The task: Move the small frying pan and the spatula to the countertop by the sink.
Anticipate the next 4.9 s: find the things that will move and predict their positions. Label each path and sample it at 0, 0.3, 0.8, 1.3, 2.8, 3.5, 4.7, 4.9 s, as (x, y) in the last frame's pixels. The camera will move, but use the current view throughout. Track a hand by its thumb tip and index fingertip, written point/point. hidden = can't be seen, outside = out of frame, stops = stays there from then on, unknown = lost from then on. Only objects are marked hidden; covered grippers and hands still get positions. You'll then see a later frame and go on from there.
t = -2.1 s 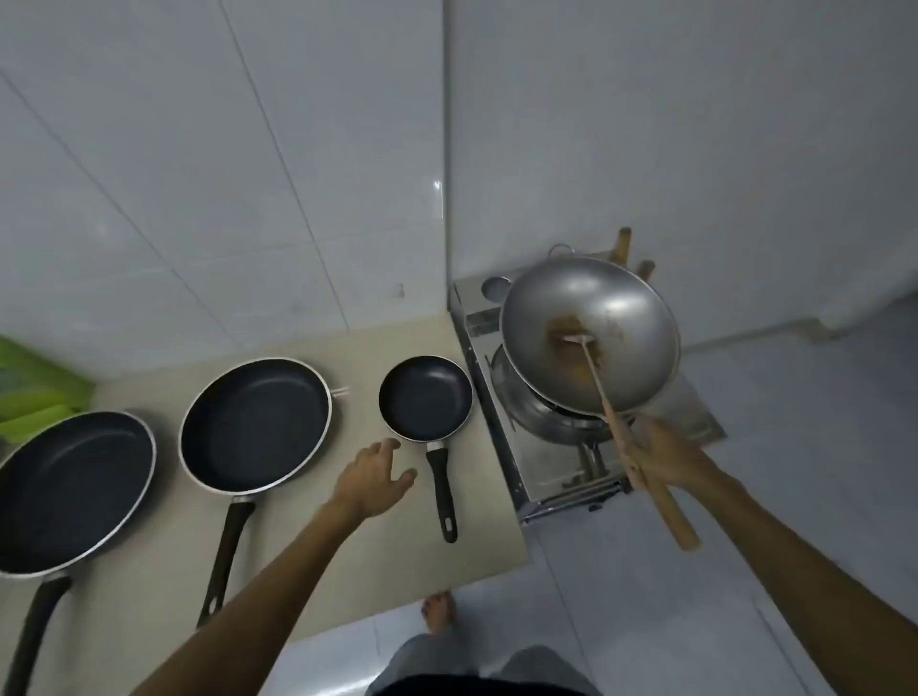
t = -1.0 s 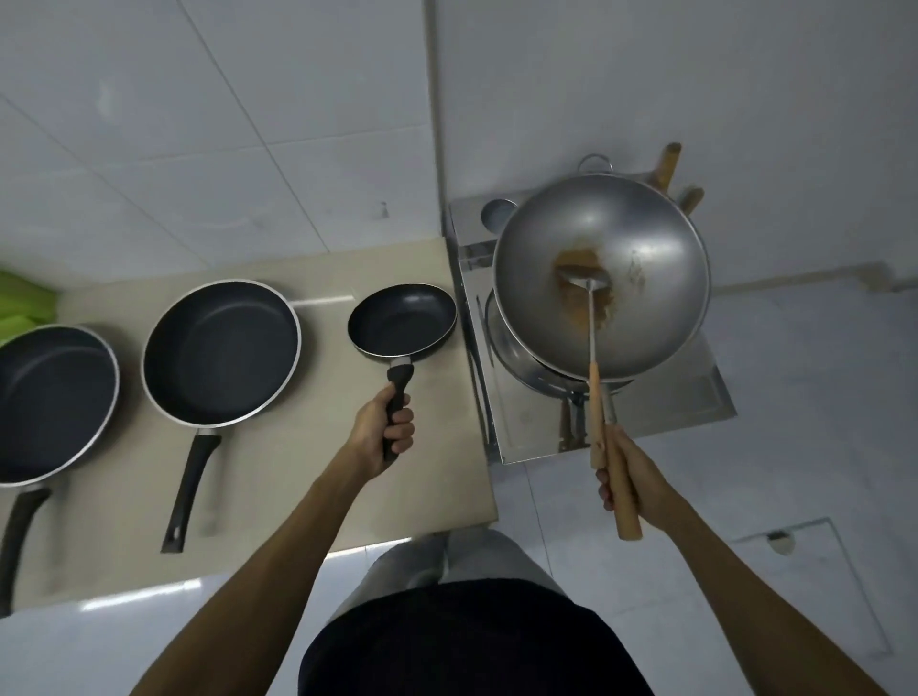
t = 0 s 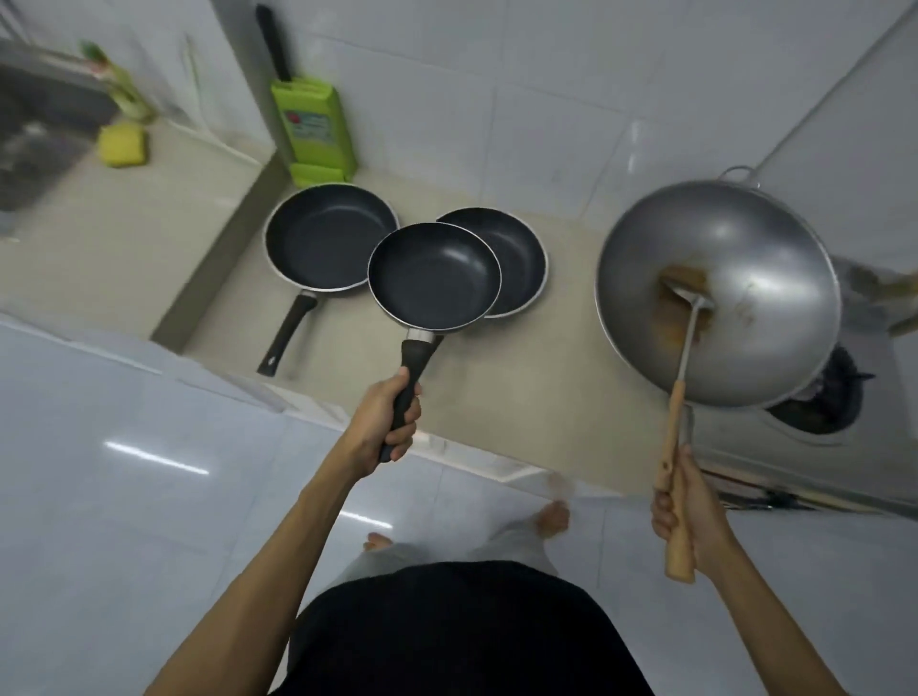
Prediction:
small black frying pan: (435, 277) (186, 277) outside outside outside outside outside outside
large steel wok: (717, 294) (551, 249) (302, 186) (42, 138) outside outside outside outside
metal spatula with wooden handle: (680, 382) (507, 348) (254, 266) outside outside outside outside outside
left hand: (407, 367)/(418, 395) (195, 383)/(211, 410) outside outside outside outside outside outside
right hand: (684, 443)/(664, 485) (517, 411)/(507, 461) (274, 314)/(288, 361) outside/(20, 258) outside outside outside outside

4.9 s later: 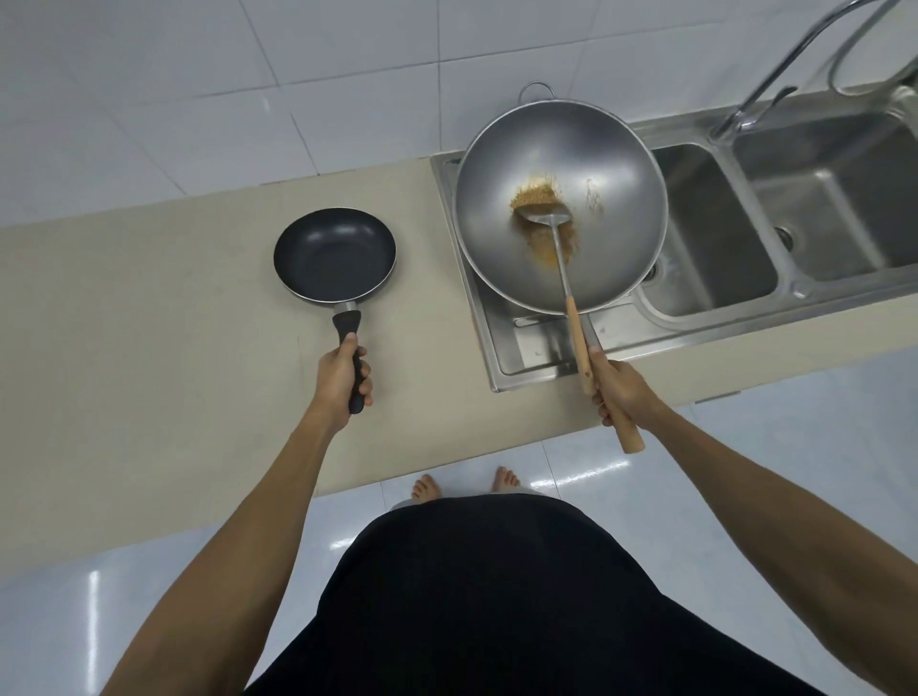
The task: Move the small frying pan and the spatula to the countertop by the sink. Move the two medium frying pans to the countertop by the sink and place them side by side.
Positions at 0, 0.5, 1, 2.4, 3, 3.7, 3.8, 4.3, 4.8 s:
left hand: (352, 336)/(366, 355) (362, 356)/(364, 363) (469, 307)/(444, 269) outside outside outside outside outside outside
right hand: (595, 343)/(593, 389) (603, 340)/(604, 368) (654, 332)/(670, 339) outside outside outside outside outside outside

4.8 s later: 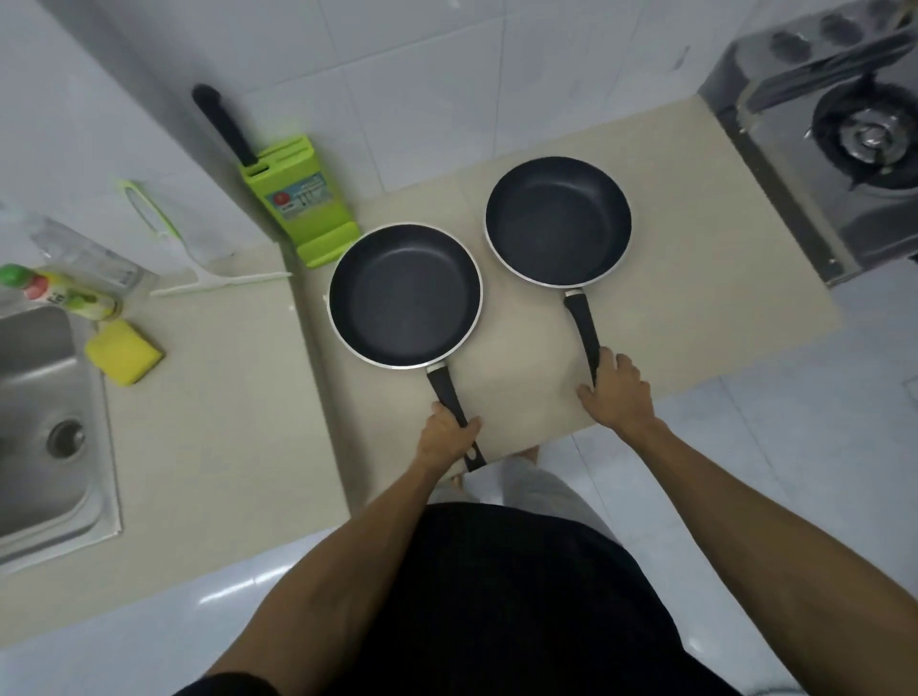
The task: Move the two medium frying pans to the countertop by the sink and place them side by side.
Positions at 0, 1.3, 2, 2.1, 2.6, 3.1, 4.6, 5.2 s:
medium black frying pan: (406, 296) (409, 272) (372, 275) (336, 289) outside outside outside outside
medium black frying pan: (558, 222) (558, 216) (555, 207) (540, 212) (265, 354) outside outside outside
left hand: (479, 419)/(448, 418) (460, 356)/(482, 363) (428, 417)/(452, 432) (401, 455)/(426, 472) outside outside outside outside
right hand: (583, 389)/(606, 359) (590, 297)/(568, 330) (598, 324)/(595, 362) (583, 344)/(580, 385) (347, 533)/(357, 585) (32, 613)/(62, 650) outside outside

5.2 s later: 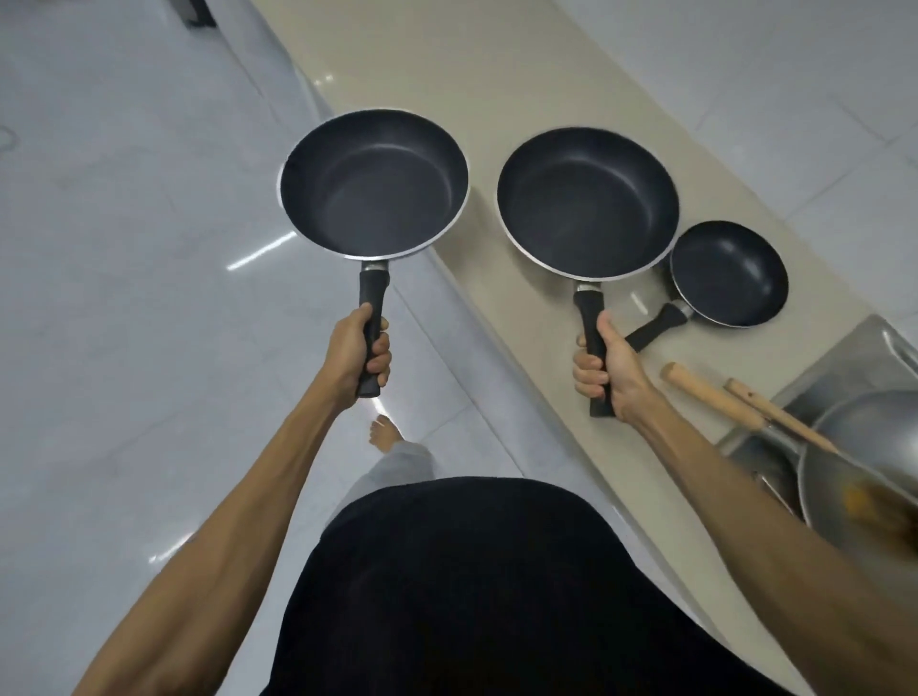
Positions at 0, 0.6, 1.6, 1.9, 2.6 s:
medium black frying pan: (374, 184) (398, 50) outside (499, 2) (498, 21)
medium black frying pan: (588, 204) (577, 145) (584, 130) (584, 129) (580, 119)
left hand: (369, 311)/(383, 334) (355, 153)/(357, 170) (417, 59)/(409, 70) (425, 64)/(416, 76) (422, 95)/(412, 106)
right hand: (602, 314)/(584, 346) (547, 240)/(518, 256) (512, 204)/(479, 211) (514, 202)/(480, 209) (483, 184)/(481, 207)

